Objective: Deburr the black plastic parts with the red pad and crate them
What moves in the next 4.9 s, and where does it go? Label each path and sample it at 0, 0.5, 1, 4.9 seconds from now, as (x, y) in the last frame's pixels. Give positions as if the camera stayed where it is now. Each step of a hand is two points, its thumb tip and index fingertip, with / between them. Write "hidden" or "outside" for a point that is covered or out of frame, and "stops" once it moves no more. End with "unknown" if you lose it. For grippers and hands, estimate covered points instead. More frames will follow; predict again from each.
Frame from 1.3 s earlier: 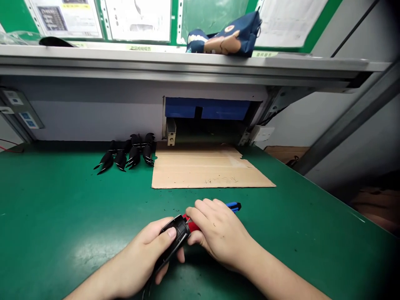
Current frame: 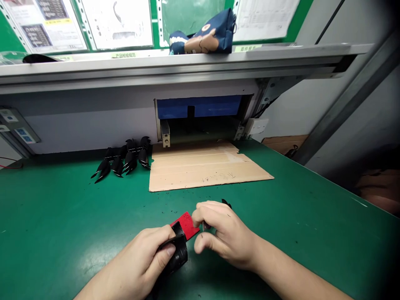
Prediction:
blue utility knife: (220, 210) (222, 205) (227, 206) hidden
pair of curved black plastic shells: (174, 249) (175, 241) (172, 245) hidden
left hand: (173, 244)/(182, 241) (179, 232)/(186, 235) (176, 236)/(181, 249) unknown
right hand: (193, 247)/(197, 231) (189, 227)/(190, 232) (181, 241)/(194, 226) unknown

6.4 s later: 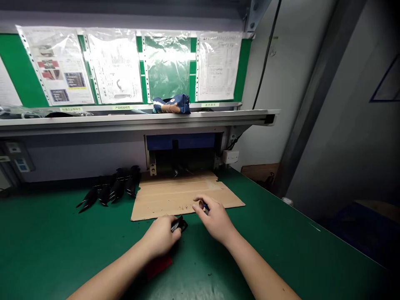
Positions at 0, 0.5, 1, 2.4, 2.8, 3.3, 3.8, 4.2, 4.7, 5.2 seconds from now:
blue utility knife: (205, 207) (173, 234) (146, 237) (167, 224) (164, 222) (167, 227) (138, 234) (145, 235) (153, 236) (162, 230)
pair of wide curved black plastic shells: (177, 224) (151, 225) (137, 246) (133, 254) (133, 253) (132, 257) (132, 256) (132, 257) (129, 243) (128, 244)
left hand: (179, 232)/(181, 230) (151, 222)/(155, 216) (119, 234)/(127, 234) (115, 249)/(120, 229) (116, 248)/(120, 229) (117, 253)/(120, 233) (113, 255)/(117, 233) (113, 256)/(117, 234) (112, 239)/(117, 226) (108, 236)/(114, 222)
right hand: (194, 208)/(192, 205) (160, 234)/(168, 235) (137, 231)/(139, 243) (133, 243)/(143, 239) (129, 251)/(142, 239) (130, 253)/(147, 253) (132, 250)/(139, 244) (131, 252)/(146, 255) (108, 283)/(123, 264) (124, 252)/(137, 248)

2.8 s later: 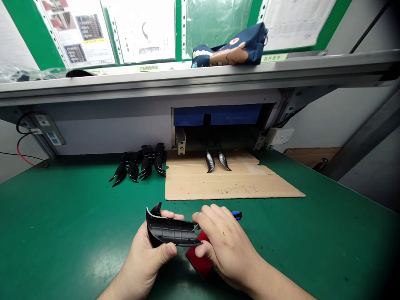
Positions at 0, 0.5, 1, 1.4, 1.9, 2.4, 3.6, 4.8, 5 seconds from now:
blue utility knife: (233, 216) (237, 222) (202, 229) (210, 230) (220, 232) (231, 226) (229, 228) hidden hidden
pair of wide curved black plastic shells: (171, 232) (171, 235) (172, 235) (171, 236) (167, 222) (166, 222) (167, 228) (167, 232) (167, 232)
left hand: (174, 241)/(169, 215) (176, 246)/(171, 221) (174, 251)/(169, 221) (175, 252)/(170, 223) (169, 231)/(164, 211) (164, 226)/(160, 205) (166, 241)/(161, 213) (168, 246)/(163, 217) (168, 248)/(162, 216)
right hand: (198, 252)/(195, 228) (198, 253)/(204, 245) (212, 259)/(197, 236) (209, 259)/(209, 251) (179, 291)/(183, 258) (189, 251)/(192, 239) (190, 264)/(191, 243) (200, 264)/(185, 241) (199, 263)/(188, 252)

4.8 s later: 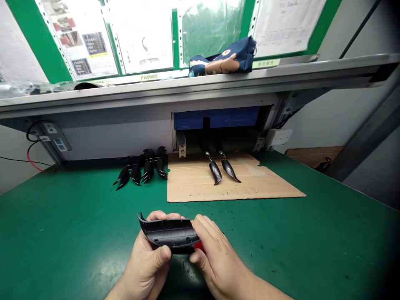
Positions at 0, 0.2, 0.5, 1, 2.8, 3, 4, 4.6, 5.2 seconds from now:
blue utility knife: hidden hidden hidden (215, 259) hidden hidden hidden hidden (285, 202)
sprue of black molded plastic parts: (218, 161) (218, 161) (218, 161) (218, 161) hidden hidden hidden hidden (220, 176)
left hand: (168, 241)/(164, 216) (169, 243)/(163, 215) (166, 242)/(162, 215) (174, 251)/(167, 222) unknown
right hand: (198, 257)/(185, 239) (197, 256)/(188, 249) (200, 253)/(203, 266) (191, 281)/(191, 238) unknown

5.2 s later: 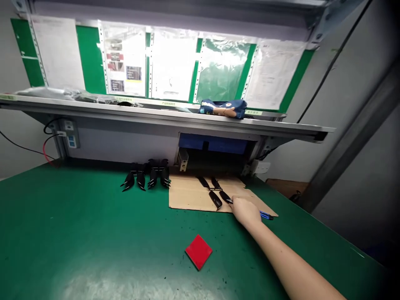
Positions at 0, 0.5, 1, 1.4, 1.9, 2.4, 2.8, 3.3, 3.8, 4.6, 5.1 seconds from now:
red square pad: (199, 252) (199, 252) (199, 252) (199, 252) (204, 222) (196, 231) (200, 220) (208, 211) (209, 215) (218, 221) (215, 232)
blue utility knife: (264, 215) (269, 209) (245, 208) (234, 211) stops
sprue of black molded plastic parts: (216, 192) (185, 207) (180, 197) (162, 214) (170, 221) (177, 229) (179, 227) (180, 228) (178, 230) (178, 226) (164, 214)
right hand: (229, 200)/(236, 203) (233, 215)/(226, 207) (217, 228)/(212, 216) (210, 255)/(198, 229) (209, 225)/(201, 212) (205, 233)/(194, 225) (205, 230)/(194, 223) (211, 218)/(203, 211) (211, 221)/(201, 208) (218, 213)/(208, 219) (205, 230)/(203, 226)

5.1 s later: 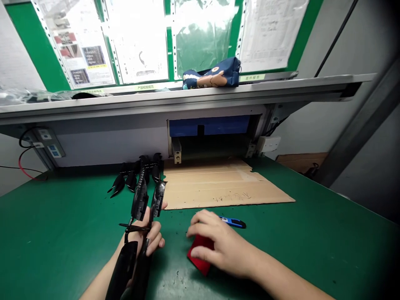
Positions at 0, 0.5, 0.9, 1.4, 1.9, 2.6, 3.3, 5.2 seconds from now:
red square pad: (201, 254) (200, 270) (200, 270) (200, 270) (200, 270) (200, 270) (200, 270) hidden
sprue of black molded plastic parts: (139, 230) (188, 273) (190, 267) (181, 237) (180, 229) (163, 218) (184, 257) (155, 224)
left hand: (155, 207)/(168, 204) (193, 277)/(191, 229) (191, 253)/(179, 275) (166, 224)/(165, 237) (179, 237)/(185, 242) (151, 208)/(150, 225) (176, 235)/(169, 254) (154, 208)/(159, 219)
right hand: (192, 244)/(191, 237) (200, 285)/(196, 262) (201, 259)/(195, 253) (206, 219)/(206, 219) (196, 229)/(194, 213) (193, 269)/(185, 221) (202, 253)/(202, 254) unknown

